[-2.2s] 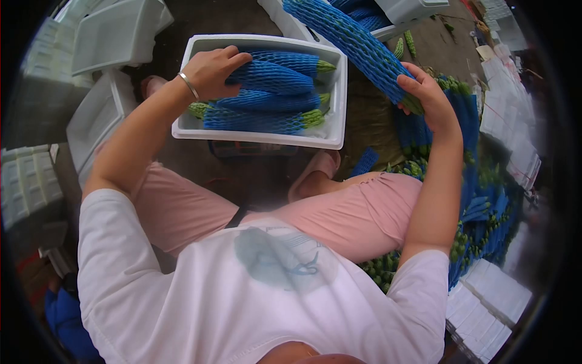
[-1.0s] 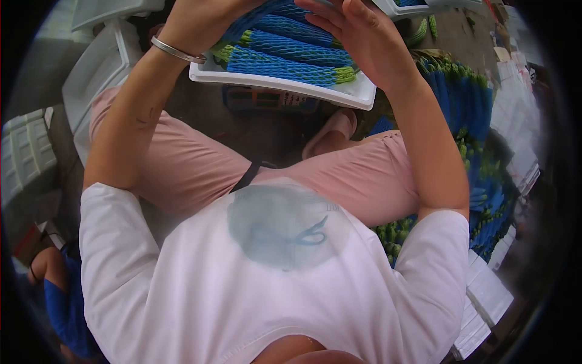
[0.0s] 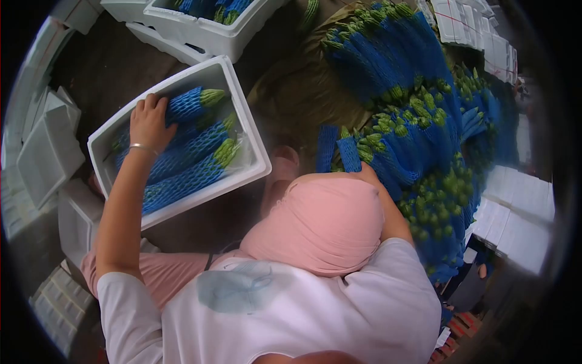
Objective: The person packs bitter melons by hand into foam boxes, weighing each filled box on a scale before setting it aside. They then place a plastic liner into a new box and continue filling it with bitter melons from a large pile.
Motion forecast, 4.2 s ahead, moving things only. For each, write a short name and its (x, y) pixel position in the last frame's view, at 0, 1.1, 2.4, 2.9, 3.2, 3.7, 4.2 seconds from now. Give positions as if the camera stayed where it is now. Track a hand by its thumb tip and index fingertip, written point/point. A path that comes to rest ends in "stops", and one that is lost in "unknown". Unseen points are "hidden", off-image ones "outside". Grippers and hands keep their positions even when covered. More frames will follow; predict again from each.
bitter melon in blue net: (182, 107) (181, 122) (68, 229) (103, 238) (211, 54) (341, 117) (344, 114)
bitter melon in blue net: hidden (362, 74) (130, 115) (169, 107) stops
left hand: (169, 126)/(165, 98) (160, 140)/(163, 109) (33, 266)/(31, 244) (37, 245)/(44, 209) (80, 192)/(89, 167) (153, 175)/(144, 153) (161, 118)/(153, 100)
right hand: (348, 175)/(356, 165) (380, 101)/(389, 89) (131, 145)/(121, 126) (88, 197)/(78, 151) (279, 93)/(293, 39) (354, 149)/(367, 121) (340, 122)/(347, 117)

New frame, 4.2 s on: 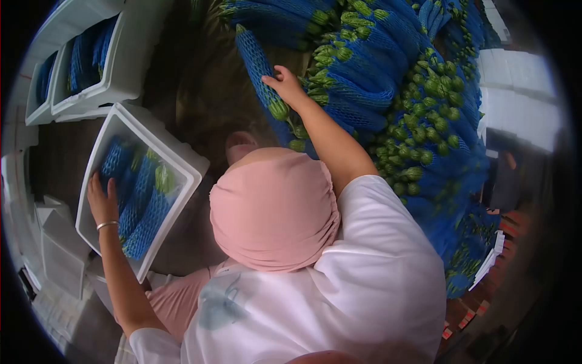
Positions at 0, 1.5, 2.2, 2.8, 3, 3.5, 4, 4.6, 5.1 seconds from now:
bitter melon in blue net: (260, 73) (244, 68) stops
bitter melon in blue net: (301, 108) (301, 108) (301, 108) (301, 108) (301, 108) (301, 108) (301, 108) (309, 109) (93, 170)
bitter melon in blue net: hidden (118, 137) (126, 164) (116, 155) (126, 159) (267, 19) (285, 48) (289, 63) (289, 63)
left hand: (109, 181)/(96, 172) (126, 207)/(103, 197) (96, 257)/(96, 253) (83, 233)/(79, 226) (79, 226)/(76, 221) (104, 193)/(96, 187) (102, 191)/(99, 187) (109, 197)/(99, 191) (112, 205)/(98, 201)
right hand: (266, 82)/(276, 72) (99, 157)/(105, 141) (99, 188)/(76, 169) (107, 179)/(89, 175) (109, 182)/(92, 181) (238, 53)/(248, 36) (288, 67)/(298, 54) (333, 126)/(330, 102) (96, 190)/(74, 168)

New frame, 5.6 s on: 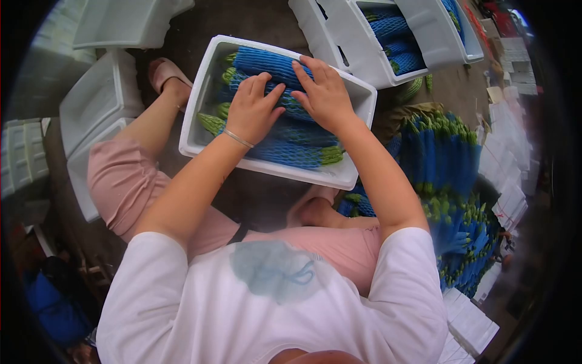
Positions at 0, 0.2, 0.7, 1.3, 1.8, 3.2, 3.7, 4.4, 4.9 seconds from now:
white foam box: (277, 113) (277, 113) (277, 113) (277, 120) (283, 105) (370, 1) outside outside (386, 11)
white foam box: (98, 96) (98, 96) (98, 96) (98, 96) (98, 96) (98, 96) (98, 96) (101, 101) (80, 94)
bitter melon in blue net: (277, 68) (285, 77) (289, 90) outside stops
left hand: (280, 109)/(283, 84) (276, 101)/(277, 70) (256, 77)/(253, 47) (211, 111)/(201, 99) (199, 121)/(204, 110) (122, 86)/(117, 67) (132, 115)/(116, 103) (131, 103)/(120, 103) (62, 116)/(61, 113)
right hand: (294, 92)/(295, 67) (280, 92)/(280, 74) (340, 95)/(344, 80) (349, 163)/(352, 152) (347, 158)/(346, 150) (441, 48)/(424, 58) (418, 49)/(448, 38) outside (409, 8)/outside

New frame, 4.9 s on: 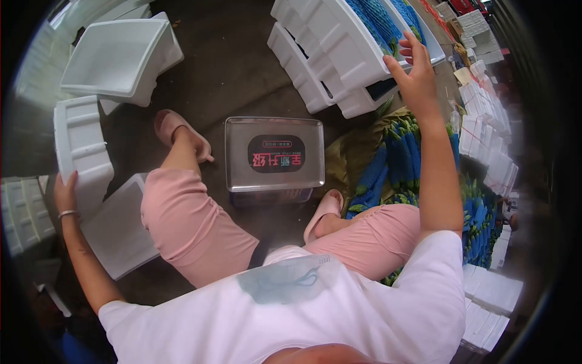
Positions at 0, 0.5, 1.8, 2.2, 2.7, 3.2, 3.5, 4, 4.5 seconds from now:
white foam box: (84, 150) (146, 154) (282, 154) (290, 147) stops
bitter melon in blue net: hidden hidden hidden (377, 184) (377, 184) (377, 184) (377, 184) (378, 180) (376, 159)
bitter melon in blue net: hidden hidden hidden (381, 217) (381, 217) (379, 216) (378, 216) (410, 185) (301, 147)
left hand: (75, 174)/(71, 171) (149, 266)/(125, 241) (207, 135)/(202, 116) (265, 180)/(272, 149) (313, 241)/(328, 233) (362, 225)/(360, 222) (370, 225)/(364, 225) (424, 181)/(414, 176) (296, 163)/(305, 137)
right hand: (385, 58)/(403, 34) (378, 190)/(366, 155) (344, 161)/(352, 160) (411, 230)/(412, 221) (371, 263)/(378, 257) (381, 219)/(382, 214) (380, 216)/(380, 211) (376, 182)/(390, 181) (378, 183)/(391, 175)

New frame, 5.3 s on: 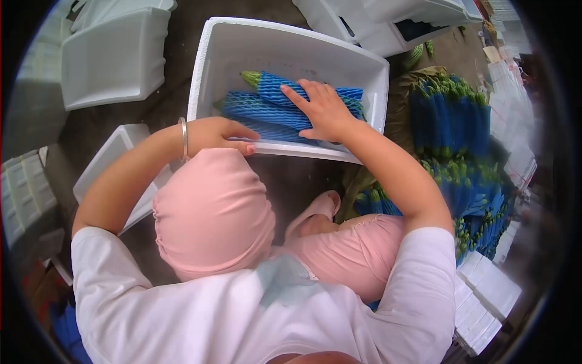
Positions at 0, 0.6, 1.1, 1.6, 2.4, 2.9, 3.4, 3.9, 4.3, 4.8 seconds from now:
bitter melon in blue net: (305, 94) (307, 92) (298, 90) (294, 88) (288, 84) stops
bitter melon in blue net: (273, 111) (300, 114) (300, 114) (300, 114) (300, 114) (300, 114) (300, 114) (300, 114) hidden hidden
bitter melon in blue net: (264, 132) (276, 131) (276, 131) (276, 131) (276, 131) (276, 131) (276, 131) (276, 131) hidden hidden
bitter melon in blue net: hidden hidden hidden hidden (406, 109) (395, 112) (402, 113) (469, 152) (43, 147) (136, 128)
bitter melon in blue net: hidden hidden hidden hidden (415, 132) (415, 132) (408, 118) (480, 147) (118, 108) (209, 54)
bitter melon in blue net: hidden hidden hidden hidden (424, 115) (417, 115) (410, 122) (492, 153) (328, 109) (291, 126)
empty blue foam net sleeve: (415, 165) (439, 150) hidden hidden hidden hidden hidden hidden hidden hidden
left hand: (254, 148)/(256, 135) (292, 102)/(306, 80) (255, 104)/(277, 78) (418, 127)/(425, 125) (411, 121)/(400, 121) (400, 120)/(396, 124) (409, 116)/(406, 122) (471, 176)/(466, 163) (63, 156)/(95, 121) (128, 147)/(180, 100)
right hand: (308, 127)/(290, 82) (442, 168)/(443, 152) (383, 205)/(388, 195) (438, 139)/(450, 140) (427, 131)/(433, 133) (416, 131)/(415, 132) (408, 137)/(400, 130) (457, 199)/(467, 172) (377, 169)/(376, 105) (322, 126)/(296, 92)

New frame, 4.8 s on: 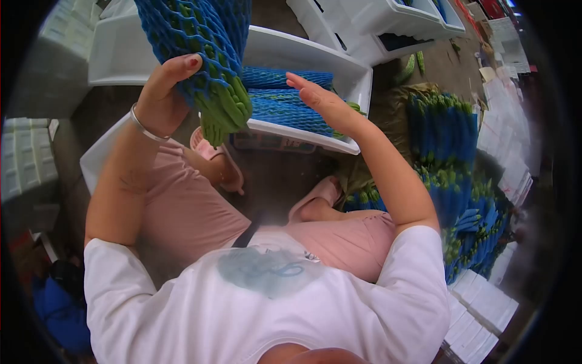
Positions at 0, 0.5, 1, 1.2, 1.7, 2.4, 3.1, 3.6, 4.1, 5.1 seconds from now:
white foam box: (300, 89) (300, 89) (300, 89) (300, 89) (300, 89) (300, 89) (300, 89) (300, 89) (286, 89) outside
bitter melon in blue net: (193, 53) (198, 36) (312, 43) (280, 69) (279, 74) (307, 81) (315, 80) (305, 85) (289, 83) (289, 83)
bitter melon in blue net: (232, 41) (280, 68) (284, 62) stops
left hand: (188, 57)/(218, 48) (213, 35)/(221, 30) (240, 40)/(237, 16) (207, 30)/(214, 16) (207, 31)/(217, 17) (276, 80)/(278, 53) (296, 96)/(315, 71) (288, 96)/(303, 76) (317, 107)/(330, 81) (120, 8)/outside
right hand: (304, 94)/(289, 77) (310, 78)/(314, 57) (319, 65)/(314, 43) (313, 88)/(305, 61) (305, 94)/(305, 63) (395, 153)/(398, 144) (374, 119)/(377, 101) (327, 116)/(338, 85) (354, 129)/(359, 118) (499, 82)/(486, 69)

